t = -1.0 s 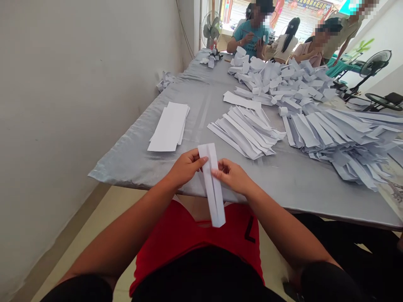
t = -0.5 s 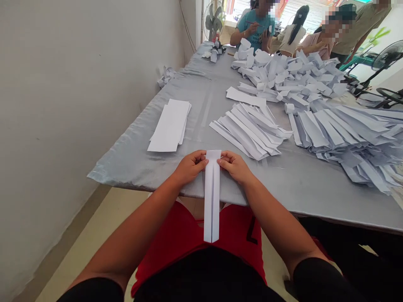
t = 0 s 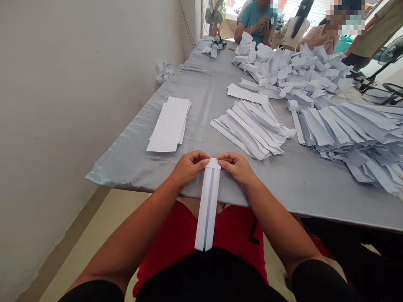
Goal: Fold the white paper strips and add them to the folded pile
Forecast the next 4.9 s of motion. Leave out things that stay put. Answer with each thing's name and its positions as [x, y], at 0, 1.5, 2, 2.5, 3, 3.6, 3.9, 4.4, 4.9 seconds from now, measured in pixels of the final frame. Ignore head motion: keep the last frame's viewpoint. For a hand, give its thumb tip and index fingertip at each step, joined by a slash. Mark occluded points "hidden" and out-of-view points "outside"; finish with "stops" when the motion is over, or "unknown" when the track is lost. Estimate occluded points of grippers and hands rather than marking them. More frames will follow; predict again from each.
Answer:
white folded paper strip: [208, 202] [273, 119] hidden hidden hidden hidden hidden hidden hidden
white paper strip: [169, 124] [169, 124] [171, 123] [194, 139] [205, 157] [208, 158] stops
left hand: [210, 160]/[209, 160] [200, 145]/[205, 150] [166, 152]/[169, 146] [184, 159]/[193, 161] [208, 185]/[209, 182] [205, 191]/[205, 187] [206, 197]/[206, 184] [204, 196]/[208, 184] [198, 194]/[206, 184]
right hand: [217, 162]/[216, 160] [289, 132]/[297, 132] [270, 146]/[268, 143] [249, 153]/[245, 149] [213, 185]/[214, 183] [216, 180]/[213, 178] [218, 179]/[214, 177] [218, 180]/[214, 178] [218, 193]/[212, 186]

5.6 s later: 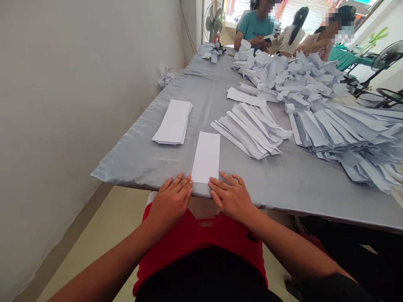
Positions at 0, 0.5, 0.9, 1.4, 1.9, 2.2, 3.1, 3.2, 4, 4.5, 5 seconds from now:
white paper strip: [207, 157] [207, 158] [210, 164] [225, 176] [220, 167] stops
left hand: [190, 191]/[197, 182] [192, 185]/[193, 183] [201, 189]/[213, 184] [200, 188]/[197, 185] [194, 172]/[198, 174] [196, 168]/[201, 164] [213, 193]/[208, 173] [213, 194]/[208, 172] [202, 192]/[194, 171] [203, 175]/[197, 173] [206, 168]/[210, 156]
right hand: [212, 191]/[205, 185] [212, 183]/[215, 177] [202, 199]/[206, 193] [229, 180]/[226, 179] [226, 177]/[224, 178] [227, 170]/[224, 171] [227, 169]/[225, 169] [226, 170]/[224, 165] [243, 186]/[238, 175] [232, 174]/[233, 161] [223, 172]/[224, 155]

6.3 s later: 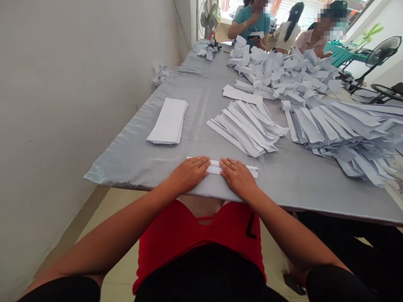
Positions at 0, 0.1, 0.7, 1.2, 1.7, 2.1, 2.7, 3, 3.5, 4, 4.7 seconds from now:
white paper strip: [220, 168] [220, 168] [220, 168] [220, 168] [218, 169] [219, 169] [220, 169] [221, 173] [219, 189] [215, 195] [210, 206]
left hand: [207, 172]/[210, 163] [207, 171]/[211, 164] [206, 170]/[212, 165] [206, 170]/[213, 165] [189, 169]/[196, 164] [189, 169]/[193, 163] [197, 158]/[190, 143] [209, 150]/[205, 150] [214, 158]/[208, 166] [213, 159]/[214, 158] [210, 160]/[210, 160]
right hand: [221, 171]/[218, 163] [222, 172]/[217, 164] [223, 171]/[216, 164] [223, 175]/[211, 165] [240, 175]/[233, 166] [248, 177]/[243, 168] [232, 186]/[234, 182] [220, 183]/[222, 177] [216, 156]/[220, 164] [217, 159]/[218, 165] [219, 160]/[217, 161]

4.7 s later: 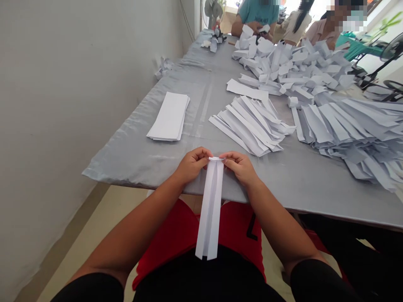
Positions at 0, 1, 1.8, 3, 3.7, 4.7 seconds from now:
white paper strip: [210, 206] [210, 194] [272, 113] hidden hidden hidden
white paper sheet: [169, 116] [169, 116] [169, 116] [170, 117] [202, 151] [213, 156]
white paper strip: hidden hidden hidden hidden [202, 152] [213, 158]
left hand: [212, 158]/[211, 159] [215, 159]/[213, 149] [193, 136]/[198, 143] [159, 138]/[163, 139] [202, 175]/[208, 175] [204, 177]/[208, 168]
right hand: [221, 159]/[219, 160] [212, 169]/[212, 150] [300, 116]/[296, 116] [262, 151]/[257, 152] [232, 174]/[229, 167] [222, 178]/[219, 173]

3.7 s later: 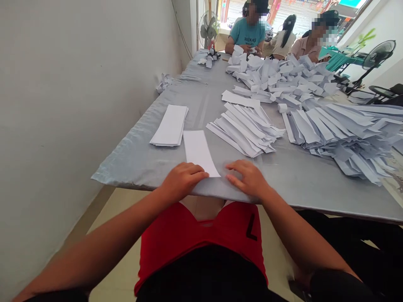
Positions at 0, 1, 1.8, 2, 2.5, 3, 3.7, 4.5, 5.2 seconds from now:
white paper sheet: [200, 154] [210, 159] [193, 149] [163, 129] [165, 125] [166, 133] stops
white paper strip: [200, 155] [210, 160] [212, 155] [207, 155] stops
left hand: [200, 176]/[207, 177] [203, 179]/[206, 170] [170, 154]/[173, 156] [134, 128]/[133, 130] [154, 144]/[150, 148] [185, 172]/[179, 159] [202, 177]/[203, 180] [216, 203]/[217, 189] [215, 203]/[217, 188]
right hand: [228, 175]/[225, 169] [220, 179]/[217, 175] [222, 175]/[228, 180] [223, 176]/[225, 180] [223, 176]/[225, 180] [221, 178]/[224, 180] [218, 176]/[216, 176] [217, 173]/[216, 174] [218, 190]/[211, 184]

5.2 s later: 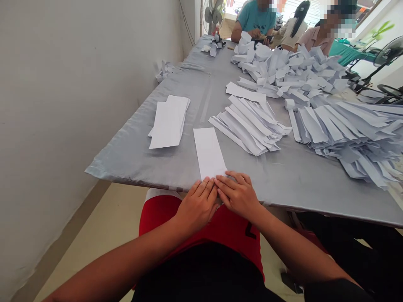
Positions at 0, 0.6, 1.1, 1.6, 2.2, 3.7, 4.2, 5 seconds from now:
white paper strip: [210, 154] [210, 155] [210, 154] [214, 162] [224, 175] [229, 170] stops
left hand: [216, 201]/[219, 186] [209, 200]/[214, 187] [206, 199]/[210, 188] [211, 193]/[219, 182] [198, 189]/[198, 193] [215, 201]/[216, 180] [204, 196]/[207, 179] [205, 181]/[199, 180]
right hand: [220, 188]/[212, 181] [231, 185]/[224, 179] [228, 181]/[224, 172] [211, 192]/[213, 192] [231, 181]/[228, 181] [228, 192]/[223, 180] [246, 192]/[241, 180] [249, 176]/[253, 175]

